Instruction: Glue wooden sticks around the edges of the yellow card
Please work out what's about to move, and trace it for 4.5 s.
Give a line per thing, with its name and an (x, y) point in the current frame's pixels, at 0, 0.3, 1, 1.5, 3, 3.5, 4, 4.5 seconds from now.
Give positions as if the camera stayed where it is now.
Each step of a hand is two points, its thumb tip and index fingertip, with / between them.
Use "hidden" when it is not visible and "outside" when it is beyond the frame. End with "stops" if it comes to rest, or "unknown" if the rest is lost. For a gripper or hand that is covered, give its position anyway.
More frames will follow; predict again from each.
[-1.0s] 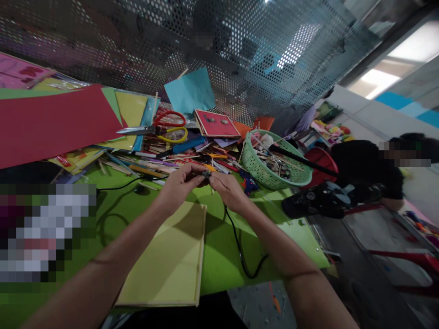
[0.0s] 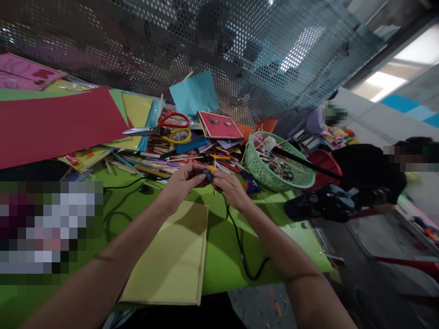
yellow card with stick edging: (172, 252) (172, 252) (172, 252) (176, 251) (176, 236) (175, 240) stops
small dark sharpener: (208, 175) (197, 172) (197, 194) stops
long thin wooden stick: (214, 181) (214, 181) (225, 216) (209, 216) (189, 197) (177, 267) stops
left hand: (212, 176)/(207, 171) (201, 171)/(198, 166) (196, 188)/(200, 182) (159, 255)/(166, 236) (157, 203)/(165, 197) (147, 244)/(159, 228) stops
right hand: (213, 180)/(217, 188) (215, 177)/(218, 187) (226, 212)/(227, 212) (217, 215)/(207, 216) (216, 195)/(210, 195) (213, 256)/(212, 256) (212, 262)/(215, 264) (213, 262)/(214, 265)

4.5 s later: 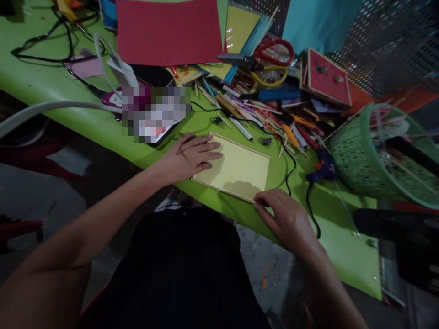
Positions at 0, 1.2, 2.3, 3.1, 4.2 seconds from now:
long thin wooden stick: (224, 191) (227, 191) (225, 190) (239, 196) (257, 112)
left hand: (210, 162)/(220, 157) (220, 182)/(236, 171) (217, 166)/(230, 156) (216, 164)/(228, 157) (205, 140)/(212, 141)
right hand: (257, 202)/(256, 205) (254, 199)/(252, 198) (254, 200)/(252, 201) (274, 211)/(271, 212) (275, 129)/(271, 116)

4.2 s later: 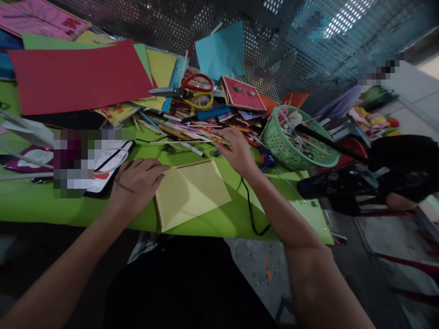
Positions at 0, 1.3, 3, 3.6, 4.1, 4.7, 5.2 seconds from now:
yellow card with stick edging: (191, 193) (197, 188) (199, 189) (197, 190) (195, 184) stops
blue hot glue gun: (266, 159) (270, 164) hidden (310, 194) (259, 200) (202, 215) (201, 216)
long thin wooden stick: (200, 133) (175, 142) stops
left hand: (160, 172)/(168, 169) (166, 186)/(170, 176) (208, 231)/(216, 221) (171, 186)/(181, 181) (165, 177)/(175, 168) (166, 185)/(173, 173) (166, 184)/(173, 172)
right hand: (218, 144)/(211, 135) (265, 169)/(270, 172) unknown

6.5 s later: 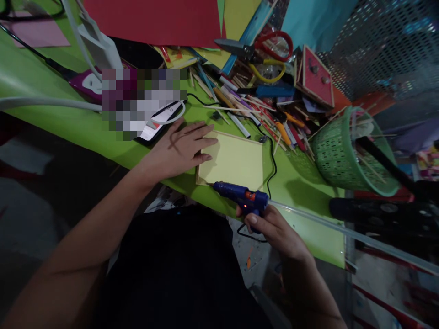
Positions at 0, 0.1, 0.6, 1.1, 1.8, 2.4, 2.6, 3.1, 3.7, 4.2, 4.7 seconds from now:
blue hot glue gun: (244, 196) (243, 196) (248, 197) (252, 198) (254, 199) (257, 200) (259, 199) (260, 200) (267, 200) (272, 202) (276, 202)
right hand: (244, 215)/(236, 214) (243, 214)/(235, 214) (248, 214)/(239, 214) (253, 215)/(245, 219) (256, 216)/(250, 219) (259, 216)/(253, 219) (260, 215)/(255, 219) (262, 217)/(257, 221) (268, 217)/(263, 222) (273, 217)/(269, 224) (276, 217)/(272, 225)

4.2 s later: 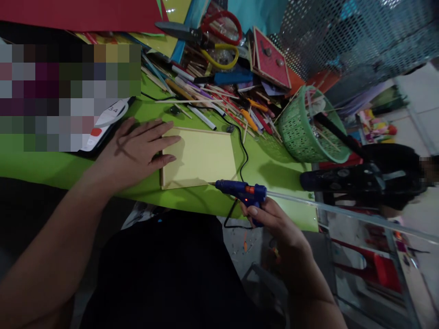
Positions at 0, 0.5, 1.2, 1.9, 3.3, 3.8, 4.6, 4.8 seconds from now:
blue hot glue gun: (244, 192) (248, 191) (251, 190) (250, 191) (257, 193) (260, 191) stops
right hand: (245, 208)/(245, 214) (249, 207)/(249, 214) (254, 205)/(240, 205) (251, 205)/(248, 210) (259, 204)/(257, 211) (261, 204)/(261, 212) (263, 204)/(263, 212) (264, 204)/(265, 212)

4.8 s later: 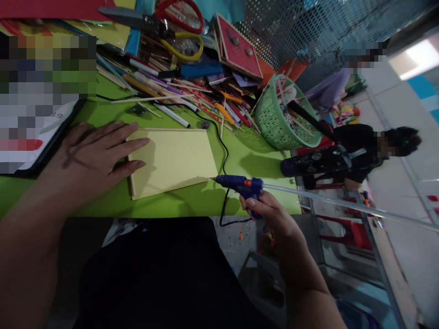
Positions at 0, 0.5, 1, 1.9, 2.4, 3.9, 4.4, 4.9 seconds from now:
right hand: (244, 199)/(247, 206) (246, 199)/(250, 207) (245, 200)/(248, 207) (248, 198)/(253, 206) (248, 198)/(239, 197) (248, 197)/(249, 204) (243, 200)/(244, 206) (248, 198)/(248, 205)

